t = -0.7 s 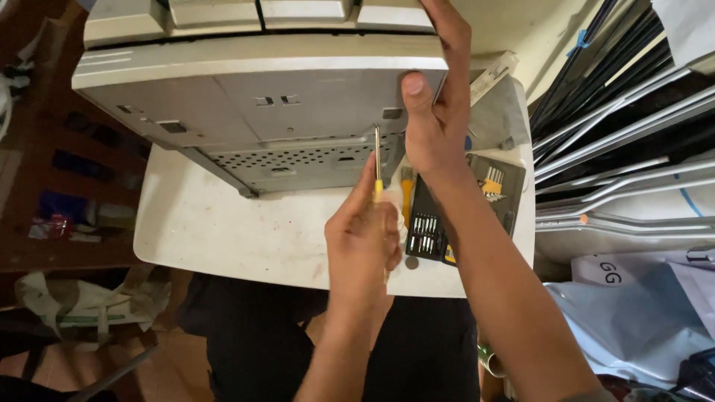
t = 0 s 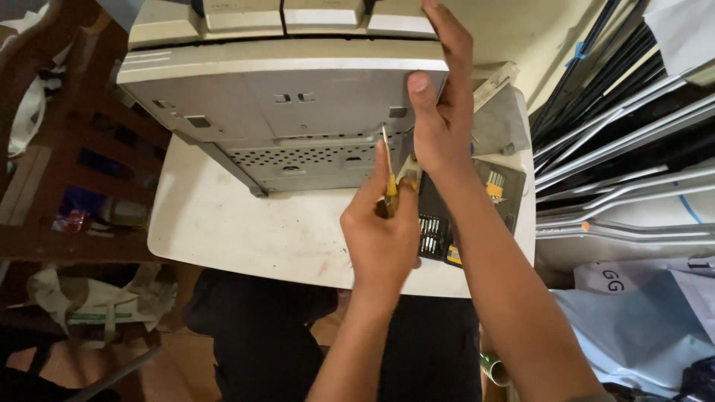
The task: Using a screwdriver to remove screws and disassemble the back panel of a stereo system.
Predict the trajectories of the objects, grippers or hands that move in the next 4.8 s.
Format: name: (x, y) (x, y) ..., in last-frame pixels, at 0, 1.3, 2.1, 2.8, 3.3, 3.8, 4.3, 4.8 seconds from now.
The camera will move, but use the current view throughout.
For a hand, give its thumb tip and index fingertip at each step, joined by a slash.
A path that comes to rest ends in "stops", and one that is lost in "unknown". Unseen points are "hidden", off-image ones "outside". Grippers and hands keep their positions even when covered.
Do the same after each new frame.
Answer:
left hand: (401, 181)/(380, 145) (378, 191)/(389, 155) (392, 188)/(384, 156) (404, 188)/(377, 135) (394, 191)/(383, 141) (397, 189)/(377, 129) (401, 195)/(377, 138) (382, 180)/(382, 158)
right hand: (423, 85)/(430, 9) (392, 30)/outside (380, 26)/(357, 37) (376, 19)/(352, 28) (382, 32)/(363, 31) stops

